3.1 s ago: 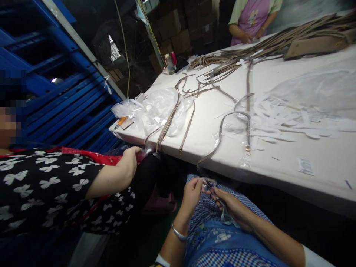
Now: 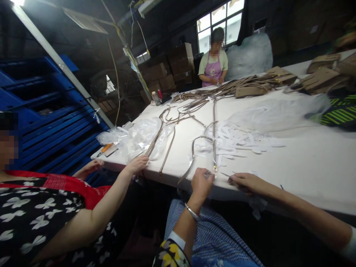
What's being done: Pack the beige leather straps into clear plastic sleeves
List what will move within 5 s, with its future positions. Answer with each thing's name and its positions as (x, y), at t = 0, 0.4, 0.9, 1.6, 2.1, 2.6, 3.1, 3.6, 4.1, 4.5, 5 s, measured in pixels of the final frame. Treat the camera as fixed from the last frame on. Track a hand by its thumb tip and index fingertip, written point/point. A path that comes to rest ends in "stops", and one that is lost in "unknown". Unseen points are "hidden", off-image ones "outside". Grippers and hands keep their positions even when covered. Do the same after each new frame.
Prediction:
thread snips with cloth-wrapped handle: (233, 179) (228, 177) (225, 182) (224, 182) (222, 183) (223, 183) (224, 179) (224, 178) (223, 185) (213, 185) (203, 189)
beige leather strap in clear sleeve: (192, 117) (192, 117) (192, 117) (192, 117) (193, 117) (191, 126) (192, 127) (193, 129) (195, 132) stops
left hand: (213, 175)/(211, 175) (204, 167)/(204, 171) (197, 165)/(197, 172) (203, 160)/(199, 156) (212, 145)/(206, 147) (196, 161)/(198, 167) (191, 177)/(190, 177) (194, 159)/(194, 161) (196, 175)/(195, 177) (197, 185)/(197, 187) (190, 181)/(195, 189)
right hand: (228, 177)/(230, 184) (222, 174)/(223, 180) (220, 178)/(217, 183) (219, 175)/(215, 179) (219, 176)/(214, 181) (221, 176)/(214, 182) (219, 173)/(216, 181) (220, 173)/(216, 177) (217, 176)/(214, 183) (208, 180)/(210, 188) (197, 184)/(202, 194)

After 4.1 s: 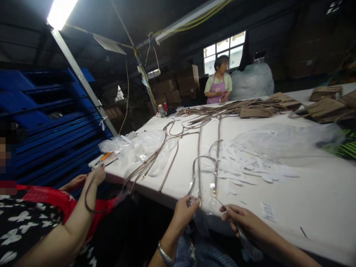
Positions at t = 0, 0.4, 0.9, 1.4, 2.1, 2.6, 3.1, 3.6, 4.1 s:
thread snips with cloth-wrapped handle: (231, 217) (220, 216) (208, 220) (201, 218) (225, 215) (232, 208) (224, 205) (221, 203) (215, 201)
left hand: (199, 201)/(198, 202) (201, 214)/(201, 215) (194, 208)/(198, 218) (193, 209)/(196, 220) (193, 197)/(197, 206) (209, 196)/(208, 199) (207, 191)/(206, 200) stops
right hand: (225, 206)/(220, 213) (214, 210)/(216, 220) (201, 213)/(206, 226) (193, 211)/(199, 221) (219, 211)/(223, 223) (229, 200)/(227, 213) (220, 193)/(219, 209) (215, 190)/(214, 204) (209, 193)/(211, 203)

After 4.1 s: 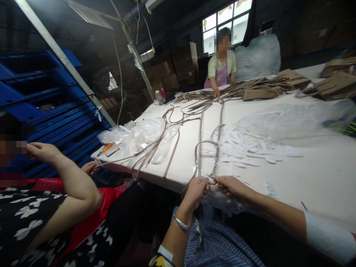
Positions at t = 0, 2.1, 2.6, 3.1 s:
beige leather strap in clear sleeve: (201, 132) (200, 141) stops
beige leather strap in clear sleeve: (220, 129) (201, 145) stops
left hand: (211, 177)/(211, 185) (136, 137)/(140, 139) unknown

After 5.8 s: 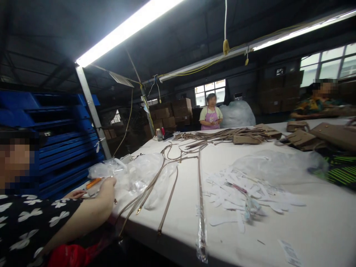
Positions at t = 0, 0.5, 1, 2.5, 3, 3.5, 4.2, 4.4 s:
left hand: (121, 188)/(115, 176) (145, 222)/(143, 215) outside outside outside outside outside outside

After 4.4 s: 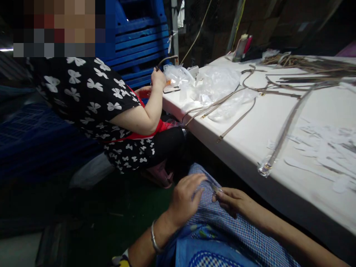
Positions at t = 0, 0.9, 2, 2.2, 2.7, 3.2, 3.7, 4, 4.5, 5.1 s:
beige leather strap in clear sleeve: (215, 187) (229, 175) (250, 155) (224, 175) (220, 193) (223, 191) (235, 175) (224, 184) (221, 196) (230, 212)
left hand: (201, 187)/(206, 176) (218, 198)/(224, 211) (226, 196)/(234, 206) (213, 190)/(219, 204) (210, 194)/(214, 182) (213, 182)/(220, 179) (220, 191)/(226, 206) (210, 180)/(220, 199) (207, 196)/(216, 192) (217, 209)/(225, 196)
right hand: (215, 191)/(216, 203) (226, 177)/(219, 162) (252, 163)/(241, 147) (227, 186)/(219, 175) (225, 192)/(219, 205) (229, 196)/(216, 201) (238, 179)/(228, 168) (227, 197)/(224, 194) (224, 209)/(224, 207) (235, 221)/(231, 233)

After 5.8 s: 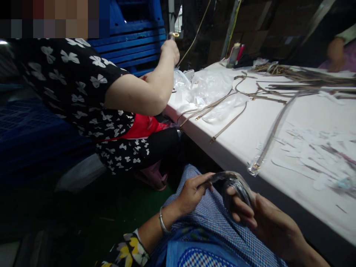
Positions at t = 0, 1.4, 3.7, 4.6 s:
beige leather strap in clear sleeve: (234, 187) (250, 179) (228, 184) (220, 178)
left hand: (212, 184)/(218, 178) (221, 206)/(222, 223) (227, 195)/(220, 189) (219, 187)/(214, 178)
right hand: (257, 198)/(231, 194) (243, 184)/(242, 170) (236, 199)/(228, 190) (303, 171)/(300, 174)

